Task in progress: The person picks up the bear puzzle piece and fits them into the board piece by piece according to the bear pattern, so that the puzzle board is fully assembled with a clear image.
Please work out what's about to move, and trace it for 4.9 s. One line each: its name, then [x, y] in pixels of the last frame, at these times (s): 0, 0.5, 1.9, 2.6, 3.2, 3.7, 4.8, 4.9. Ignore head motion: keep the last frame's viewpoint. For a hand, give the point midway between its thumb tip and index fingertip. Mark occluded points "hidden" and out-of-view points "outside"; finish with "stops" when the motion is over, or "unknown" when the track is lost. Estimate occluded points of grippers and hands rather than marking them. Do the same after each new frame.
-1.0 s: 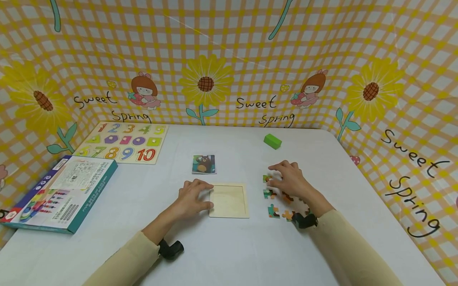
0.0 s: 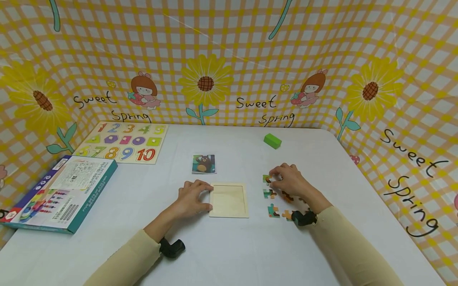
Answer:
green corner puzzle piece: [267, 179] [268, 179] [264, 178] [243, 179] [223, 186] [219, 189] stops
right hand: [282, 179] [282, 178] [280, 177] [259, 178] [240, 185] [235, 188] stops

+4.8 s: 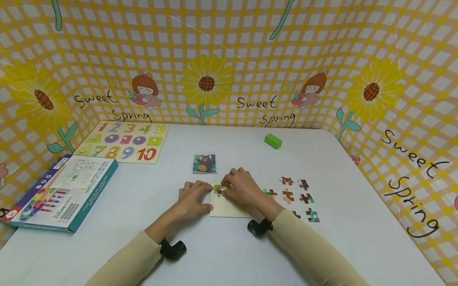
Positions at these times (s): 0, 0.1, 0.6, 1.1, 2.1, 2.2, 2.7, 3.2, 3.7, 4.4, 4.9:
brown bear-face puzzle piece: [287, 180] [287, 180] [287, 180] [287, 180] [287, 181] [286, 181] [287, 180] [288, 181] [283, 179] [259, 182] [242, 187]
right hand: [234, 188] [234, 189] [251, 184] [284, 178] [300, 180] [301, 180] [301, 180] [302, 181] [299, 178] [275, 182] [257, 187]

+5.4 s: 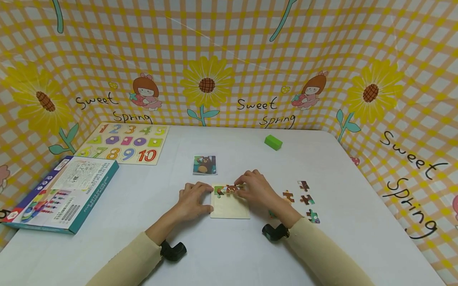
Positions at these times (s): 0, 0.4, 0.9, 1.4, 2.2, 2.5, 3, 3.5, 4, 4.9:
right hand: [247, 188] [245, 189] [245, 190] [244, 190] [243, 190] [246, 188] [272, 180] [302, 178] [313, 181] [317, 184]

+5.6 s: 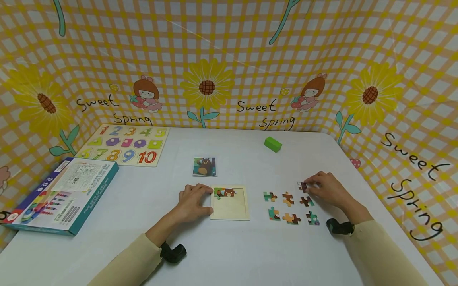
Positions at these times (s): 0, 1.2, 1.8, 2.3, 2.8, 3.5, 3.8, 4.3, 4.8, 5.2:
dark purple corner puzzle piece: [303, 187] [263, 191] [243, 192] stops
right hand: [317, 185] [278, 190] [258, 191] [254, 191] [253, 192] [250, 192] [249, 193] [250, 193] [269, 191] [283, 195]

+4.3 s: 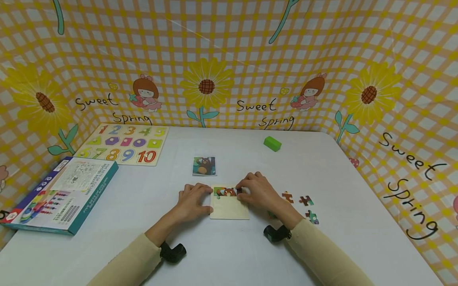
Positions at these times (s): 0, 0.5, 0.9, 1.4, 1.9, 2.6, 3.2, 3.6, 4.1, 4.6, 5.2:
teal-green edge puzzle piece: hidden hidden [269, 195] [269, 195] [269, 195] [268, 195] [254, 195] [238, 197] [224, 201] [219, 201] [219, 200]
right hand: [249, 192] [268, 190] [282, 194] [284, 195] [283, 196] [282, 195] [268, 194] [253, 195] [240, 198] [235, 199] [234, 199]

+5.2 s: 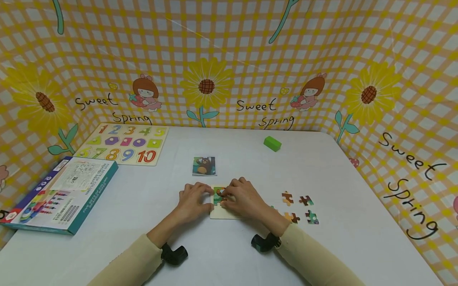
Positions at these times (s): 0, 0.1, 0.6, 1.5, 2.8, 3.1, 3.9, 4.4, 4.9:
right hand: [234, 199] [234, 199] [234, 199] [234, 200] [241, 197] [257, 193] [297, 196] [302, 197] [302, 197]

